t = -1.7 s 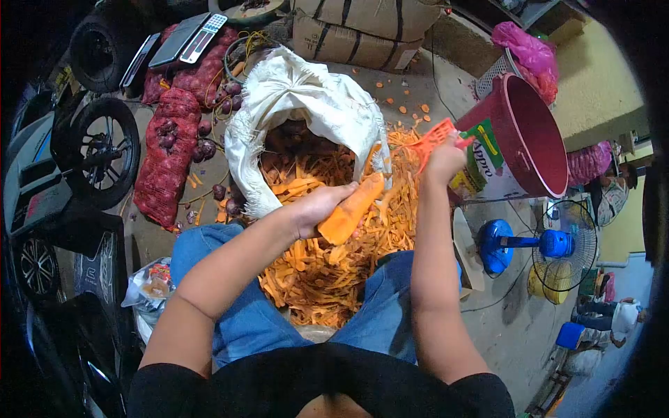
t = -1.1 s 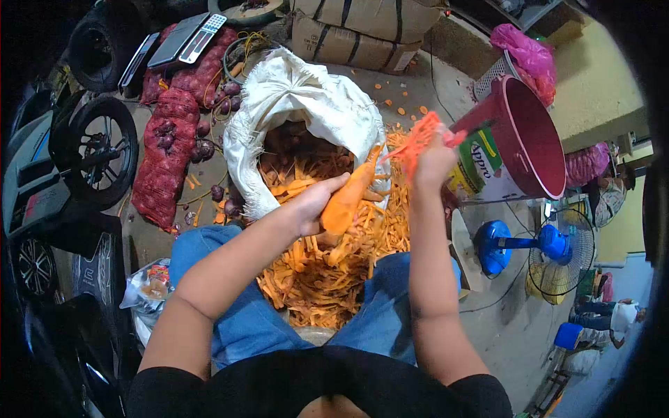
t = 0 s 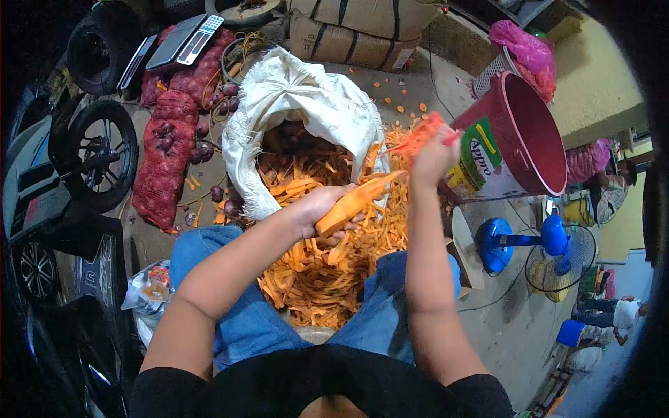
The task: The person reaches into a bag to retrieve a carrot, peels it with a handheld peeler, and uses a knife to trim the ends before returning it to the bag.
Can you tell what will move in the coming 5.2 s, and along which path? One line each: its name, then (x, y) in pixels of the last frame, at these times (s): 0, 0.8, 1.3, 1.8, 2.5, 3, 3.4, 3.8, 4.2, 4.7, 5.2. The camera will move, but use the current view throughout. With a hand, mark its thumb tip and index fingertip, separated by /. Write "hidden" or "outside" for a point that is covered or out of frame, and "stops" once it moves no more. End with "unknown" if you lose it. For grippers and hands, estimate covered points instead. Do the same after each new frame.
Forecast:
short thick carrot: (351, 206) (344, 199) (337, 190) (346, 201) (351, 214) (335, 189) (348, 198) (341, 184) (342, 187) (339, 181) (344, 199)
orange plastic peeler: (417, 140) (451, 146) (375, 148) (400, 143) (416, 142) (349, 166) (417, 143) (353, 165) (389, 145) (375, 155) (367, 156)
red-handled knife: (454, 137) (492, 151) (424, 126) (434, 137) (451, 138) (398, 134) (453, 139) (393, 134) (435, 132) (427, 129) (407, 133)
left hand: (352, 184)/(367, 200) (346, 173)/(372, 195) (337, 160)/(355, 169) (346, 175)/(363, 191) (353, 181)/(369, 200) (338, 161)/(357, 176) (347, 172)/(367, 184) (343, 160)/(359, 170) (344, 164)/(355, 169) (338, 154)/(356, 162) (345, 160)/(367, 172)
right hand: (446, 127)/(438, 130) (470, 137)/(460, 139) (397, 127)/(388, 135) (425, 127)/(422, 130) (443, 129)/(436, 136) (374, 133)/(368, 142) (437, 130)/(431, 134) (379, 134)/(374, 142) (417, 126)/(406, 132) (399, 127)/(387, 134) (387, 132)/(382, 137)

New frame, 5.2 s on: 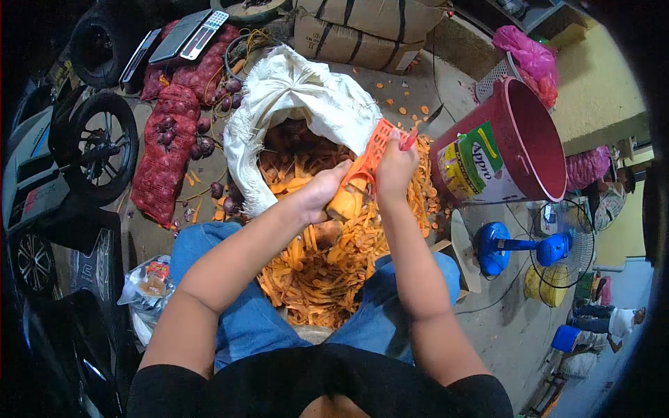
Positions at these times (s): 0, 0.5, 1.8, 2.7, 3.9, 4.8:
short thick carrot: (347, 199) (339, 185) (339, 178) (341, 159) (337, 151) (337, 173)
orange plastic peeler: (371, 157) (387, 146) (366, 157) (366, 191) (358, 185) (354, 208)
red-handled knife: (412, 135) (434, 132) (417, 133) (360, 159) (362, 152) (350, 180)
left hand: (350, 160)/(371, 172) (339, 160)/(360, 174) (343, 156)/(361, 170) (349, 176)/(345, 157) (338, 171)/(331, 148) (350, 200)/(350, 178)
right hand: (392, 133)/(387, 138) (412, 123)/(398, 129) (390, 132)/(382, 135) (370, 173)/(372, 170) (363, 156)/(364, 154) (351, 186)/(355, 189)

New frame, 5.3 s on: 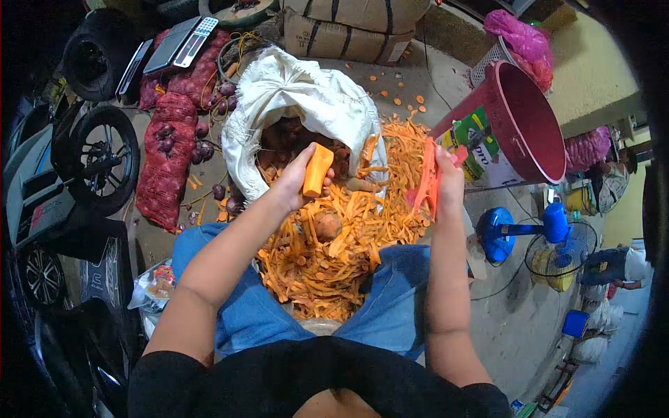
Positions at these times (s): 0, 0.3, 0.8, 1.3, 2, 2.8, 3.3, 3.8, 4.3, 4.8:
short thick carrot: (317, 170) (345, 213) (576, 135) hidden hidden hidden hidden hidden hidden hidden
long tapered carrot: (362, 185) (362, 185) (362, 185) (362, 185) (367, 184) (365, 167) (312, 177) (336, 183) (338, 185) (334, 175)
orange plastic peeler: (426, 178) (402, 188) (375, 197) (407, 158) (394, 144) (408, 140) (388, 161) (381, 160) (348, 150) (386, 123)
red-handled knife: (460, 156) (423, 173) (429, 153) (437, 126) (423, 114) (445, 116) (430, 144) (437, 132) (404, 111) (436, 107)
left hand: (312, 145)/(329, 162) (353, 210)/(341, 200) (576, 108)/(581, 65) (311, 199)/(308, 199) (355, 186)/(354, 178) (347, 164)/(358, 174) (314, 156)/(326, 177) (333, 169)/(352, 181) (332, 140)/(356, 146) (332, 147)/(351, 163)
right hand: (434, 147)/(426, 151) (408, 175)/(405, 171) (378, 172)/(377, 172) (420, 136)/(416, 139) (406, 124)/(403, 127) (425, 121)/(420, 125) (411, 135)/(398, 138) (413, 126)/(395, 130) (373, 113)/(366, 122) (409, 99)/(398, 110)

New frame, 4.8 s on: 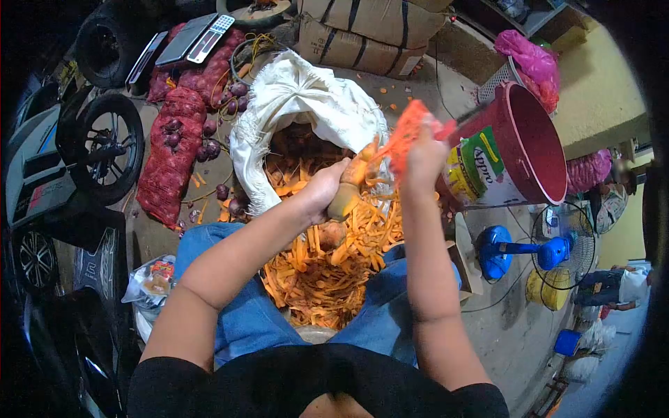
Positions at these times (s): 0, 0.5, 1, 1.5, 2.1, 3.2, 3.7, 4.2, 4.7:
long tapered carrot: (350, 185) (366, 189) (378, 204) (351, 196) (356, 190) (357, 177) (369, 195) (354, 163) (352, 188)
orange plastic peeler: (403, 138) (443, 140) (435, 141) (357, 162) (387, 146) (408, 135) (431, 135) (384, 144) (359, 156)
red-handled knife: (453, 125) (477, 142) (468, 139) (399, 139) (441, 121) (455, 125) (469, 132) (435, 121) (406, 127)
left hand: (349, 157)/(366, 174) (358, 167)/(377, 184) (369, 178)/(383, 196) (351, 154)/(368, 164) (353, 163)/(370, 183) (349, 162)/(368, 175) (360, 177)/(377, 195) (346, 146)/(372, 161) (354, 149)/(373, 151)
right hand: (428, 116)/(416, 125) (467, 130)/(458, 136) (457, 129)/(450, 136) (388, 127)/(379, 136) (414, 121)/(407, 127) (435, 117)/(426, 124) (456, 122)/(447, 126) (408, 118)/(397, 123) (381, 122)/(372, 129)

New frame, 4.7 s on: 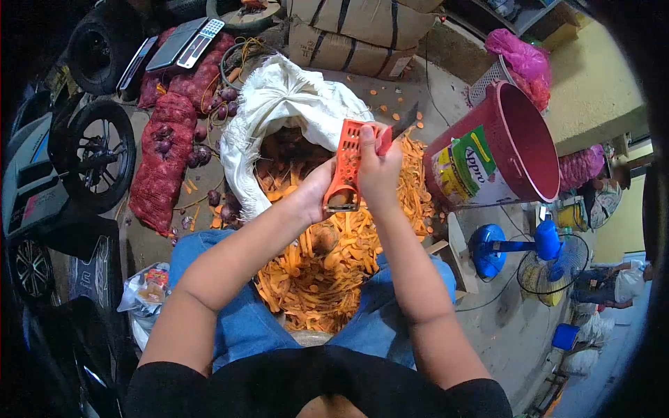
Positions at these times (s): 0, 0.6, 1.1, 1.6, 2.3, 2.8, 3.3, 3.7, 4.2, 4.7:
long tapered carrot: (340, 196) (350, 195) (346, 195) (351, 187) (355, 190) (341, 187) (346, 184) (357, 188) (354, 182) (361, 184)
orange plastic peeler: (348, 161) (363, 156) (359, 158) (421, 139) (418, 139) (368, 150) (383, 149) (440, 137) (428, 135) (419, 135)
red-handled knife: (395, 131) (404, 133) (402, 130) (459, 136) (458, 135) (423, 123) (438, 130) (489, 136) (480, 131) (458, 134)
left hand: (343, 153)/(363, 156) (356, 162)/(368, 175) (351, 163)/(362, 174) (346, 167)/(361, 191) (352, 171)/(363, 192) (359, 213)/(357, 186) (356, 212)/(360, 189) (352, 223)/(352, 186) (354, 221)/(348, 192) (366, 218)/(359, 193)
right hand: (369, 127)/(361, 134) (390, 126)/(384, 133) (384, 128)/(378, 136) (443, 127)/(435, 131) (445, 124)/(435, 127) (400, 123)/(392, 131) (423, 126)/(413, 131) (466, 129)/(457, 129) (451, 123)/(444, 123) (447, 123)/(440, 125)

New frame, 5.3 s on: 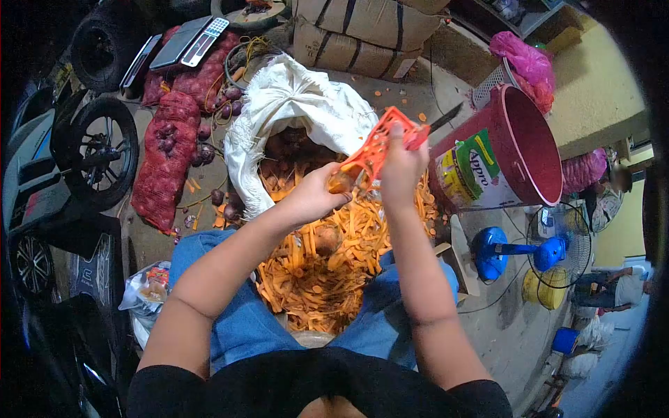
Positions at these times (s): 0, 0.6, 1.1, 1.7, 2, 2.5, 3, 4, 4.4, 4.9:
long tapered carrot: (343, 180) (347, 186) (362, 163) (350, 172) (347, 187) (351, 185) (342, 175) (343, 192) (341, 192) (355, 198)
orange plastic peeler: (375, 146) (376, 155) (420, 134) (386, 144) (372, 152) (379, 149) (375, 148) (362, 156) (358, 159) (446, 142)
red-handled knife: (431, 127) (424, 139) (466, 130) (436, 128) (424, 127) (426, 129) (427, 127) (414, 129) (410, 131) (489, 140)
left hand: (354, 195)/(351, 171) (360, 203)/(357, 180) (359, 183)/(362, 181) (342, 153)/(359, 176) (350, 156)/(368, 174) (352, 154)/(368, 172) (339, 157)/(353, 177) (348, 157)/(363, 169) (344, 155)/(362, 169) (352, 174)/(365, 197)
right hand: (400, 124)/(399, 128) (409, 132)/(408, 135) (451, 122)/(444, 124) (406, 125)/(399, 128) (398, 127)/(393, 129) (407, 129)/(403, 131) (399, 126)/(394, 128) (388, 129)/(382, 131) (382, 133)/(378, 136) (464, 134)/(458, 136)

